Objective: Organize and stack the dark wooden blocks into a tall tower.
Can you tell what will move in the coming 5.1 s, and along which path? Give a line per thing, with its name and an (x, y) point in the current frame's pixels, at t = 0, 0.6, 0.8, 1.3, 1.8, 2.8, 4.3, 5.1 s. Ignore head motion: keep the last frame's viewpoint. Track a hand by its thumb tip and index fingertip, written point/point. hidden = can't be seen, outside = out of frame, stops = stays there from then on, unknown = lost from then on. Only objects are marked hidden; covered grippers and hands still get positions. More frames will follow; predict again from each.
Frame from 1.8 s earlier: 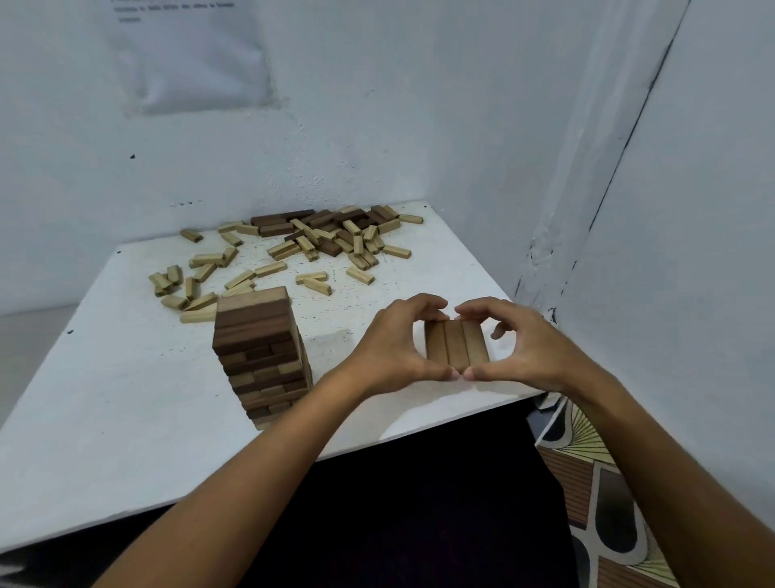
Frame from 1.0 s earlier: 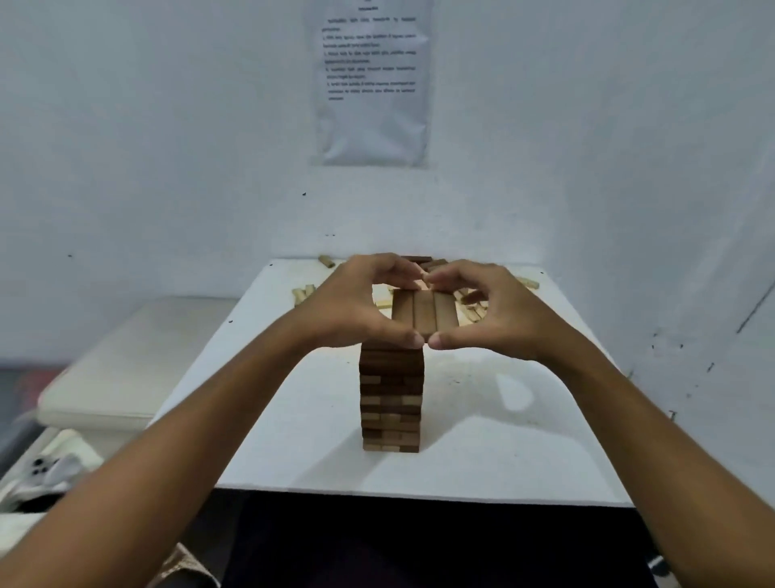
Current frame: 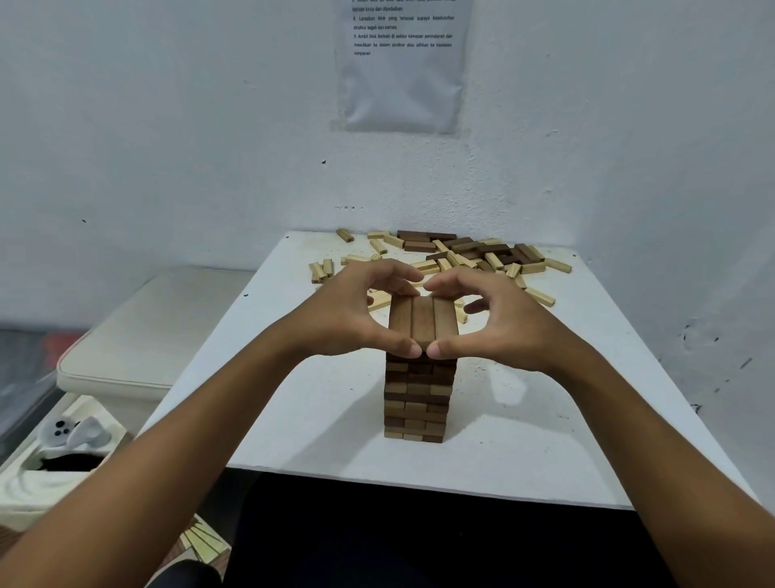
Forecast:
brown wooden block: hidden hidden (398, 256) hidden hidden hidden (449, 179) (637, 372)
brown wooden block: hidden hidden hidden hidden hidden hidden (511, 224) (691, 358)
dark brown wooden block: hidden hidden hidden hidden hidden hidden (537, 230) (729, 376)
left hand: (424, 353)/(425, 280) (424, 354)/(429, 280) (424, 352)/(427, 275) (414, 309)/(413, 254) (391, 227)/(392, 209) (412, 257)/(419, 246) (447, 204)/(458, 161) (625, 392)/(633, 366)
right hand: (426, 350)/(419, 287) (427, 352)/(419, 284) (426, 351)/(419, 282) (439, 308)/(429, 263) (454, 213)/(452, 205) (440, 260)/(427, 257) (517, 250)/(528, 249) (686, 390)/(704, 400)

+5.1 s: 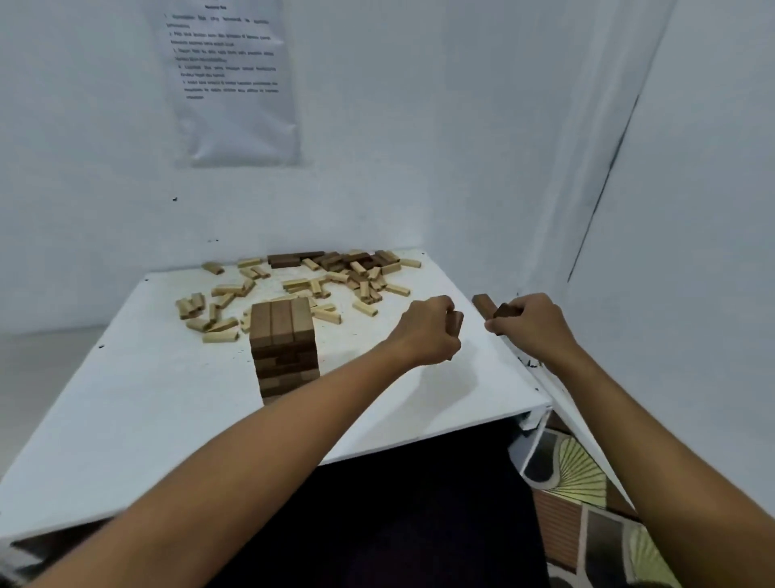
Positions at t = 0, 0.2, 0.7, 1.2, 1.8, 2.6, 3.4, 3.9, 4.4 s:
brown wooden block: (454, 324) (446, 357) (438, 378) (440, 380) (441, 377) (452, 366) (445, 361) stops
brown wooden block: (484, 306) (476, 347) (455, 369) (459, 381) (456, 379) (452, 378) stops
dark brown wooden block: (506, 312) (495, 353) (472, 375) (482, 377) (471, 383) (454, 393) (448, 385) (450, 388) (448, 393)
left hand: (449, 340)/(452, 320) (447, 369)/(448, 354) (444, 370)/(430, 381) (442, 389)/(446, 383) (458, 400)/(455, 359) (441, 401)/(455, 335) (422, 326)/(430, 314) (436, 335)/(433, 320) (438, 403)/(435, 348)
right hand: (486, 328)/(498, 332) (476, 367)/(494, 375) (452, 381)/(457, 372) (474, 364)/(473, 355) (473, 373)/(471, 365) (459, 385)/(479, 395) (479, 325)/(460, 316) (476, 329)/(460, 319) (460, 404)/(453, 354)

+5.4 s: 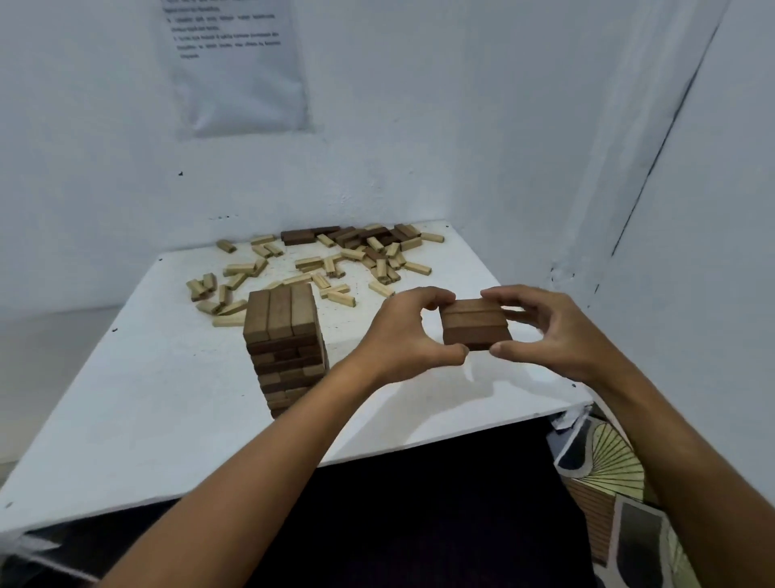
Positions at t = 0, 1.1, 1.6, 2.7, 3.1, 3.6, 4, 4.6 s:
row of three brown wooden blocks: (280, 313) (280, 313) (280, 313) (280, 313) (281, 331) (289, 330) stops
brown wooden block: (471, 307) (267, 273) (269, 281) (266, 281) (271, 281) (280, 280) stops
brown wooden block: (473, 319) (269, 284) (271, 292) (269, 294) (274, 294) (283, 292) stops
dark brown wooden block: (476, 336) (272, 300) (274, 308) (272, 312) (277, 311) (285, 310) stops
left hand: (465, 350)/(454, 298) (260, 316)/(270, 267) (259, 324)/(272, 272) (194, 275)/(236, 257) (212, 277)/(244, 260) (213, 281)/(244, 262) (184, 292)/(224, 263) (274, 423)/(254, 353)
right hand: (489, 351)/(479, 295) (292, 309)/(279, 264) (289, 318)/(280, 270) (310, 275)/(307, 253) (294, 275)/(303, 253) (294, 276)/(307, 254) (340, 252)/(331, 245) (348, 394)/(348, 321)

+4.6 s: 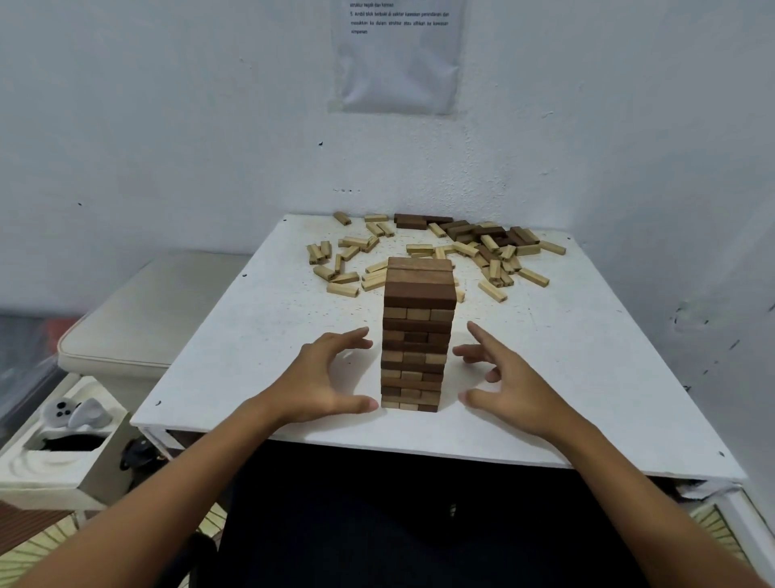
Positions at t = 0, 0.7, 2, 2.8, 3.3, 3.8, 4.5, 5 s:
row of three brown wooden blocks: (418, 314) (419, 315) (409, 312) (353, 295) (311, 283) (272, 273) (234, 268) (224, 268)
wooden block tower: (415, 349) (417, 349) (407, 346) (354, 327) (316, 315) (280, 305) (246, 301) (238, 301)
brown wooden block: (420, 263) (420, 264) (410, 262) (352, 248) (307, 239) (266, 231) (223, 229) (212, 229)
brown wooden block: (420, 276) (420, 277) (411, 274) (353, 260) (307, 250) (267, 241) (226, 237) (215, 238)
dark brown wooden block: (420, 293) (420, 294) (411, 292) (353, 276) (310, 266) (270, 255) (231, 252) (220, 252)
left hand: (381, 399)/(372, 327) (395, 409)/(380, 328) (393, 401)/(378, 332) (344, 384)/(339, 324) (309, 371)/(303, 314) (275, 361)/(273, 307) (248, 357)/(238, 302) (240, 360)/(224, 309)
right hand: (454, 392)/(465, 318) (427, 414)/(455, 313) (412, 406)/(435, 312) (367, 387)/(380, 302) (332, 373)/(340, 292) (302, 362)/(306, 284) (276, 354)/(272, 280) (265, 354)/(261, 280)

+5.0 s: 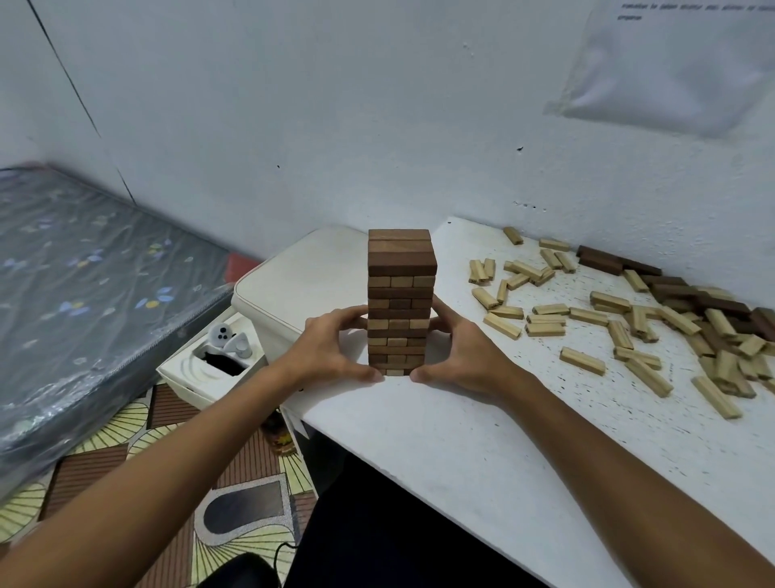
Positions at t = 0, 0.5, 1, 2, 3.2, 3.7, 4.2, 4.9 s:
dark reddish wooden block: hidden hidden hidden hidden (677, 262) (660, 279) (649, 273) (632, 412)
medium brown wooden block: hidden hidden hidden hidden hidden hidden (665, 288) (705, 470)
dark brown wooden block: hidden hidden hidden hidden (727, 331) (727, 326) (692, 284) (725, 437)
left hand: (382, 375)/(378, 311) (378, 383)/(358, 316) (395, 457)/(383, 399) (694, 350)/(687, 330) (681, 276)/(681, 260) (669, 286)/(667, 268) (653, 283)/(655, 248) (648, 426)/(642, 391)
right hand: (408, 378)/(422, 292) (413, 380)/(434, 294) (467, 426)/(468, 371) (759, 379)/(753, 359) (728, 329)/(744, 331) (727, 335)/(741, 323) (682, 297)/(690, 296) (733, 469)/(725, 465)

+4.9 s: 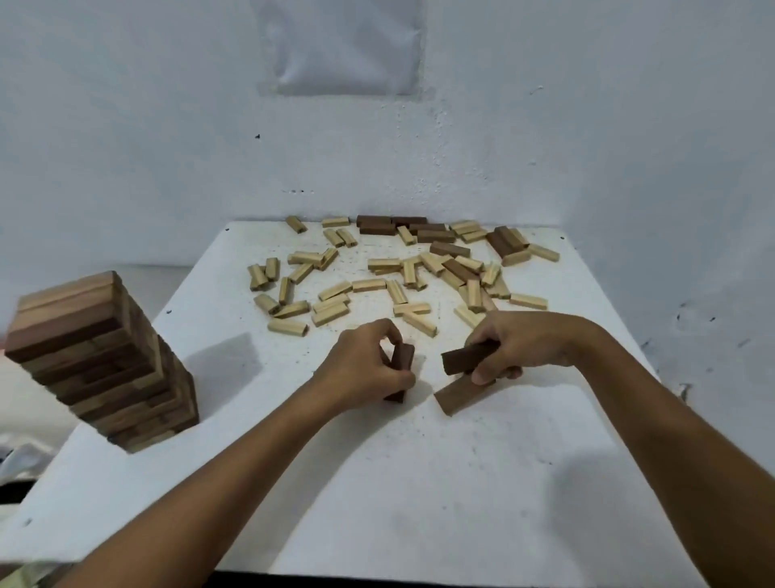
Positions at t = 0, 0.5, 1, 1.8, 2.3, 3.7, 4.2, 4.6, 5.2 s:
dark reddish wooden block: (401, 369) (371, 426) (379, 428) (380, 430) (379, 430) (379, 431) (379, 431) (347, 363) (13, 270)
medium brown wooden block: (461, 393) (405, 436) (403, 434) (402, 431) (400, 432) (400, 433) (399, 433) (372, 362) (45, 264)
dark brown wooden block: (469, 358) (411, 390) (438, 422) (422, 430) (422, 429) (422, 431) (422, 431) (397, 359) (77, 252)
left hand: (414, 376)/(406, 345) (387, 428)/(374, 397) (401, 475)/(415, 393) (400, 473)/(402, 385) (400, 470)/(394, 362) (397, 469)/(393, 364) (400, 466)/(397, 373) (374, 403)/(359, 304) (46, 303)/(26, 192)
right hand: (478, 383)/(474, 381) (412, 401)/(419, 414) (426, 420)/(433, 404) (410, 466)/(406, 389) (408, 471)/(403, 385) (407, 477)/(406, 376) (403, 471)/(400, 383) (378, 408)/(370, 311) (78, 301)/(50, 206)

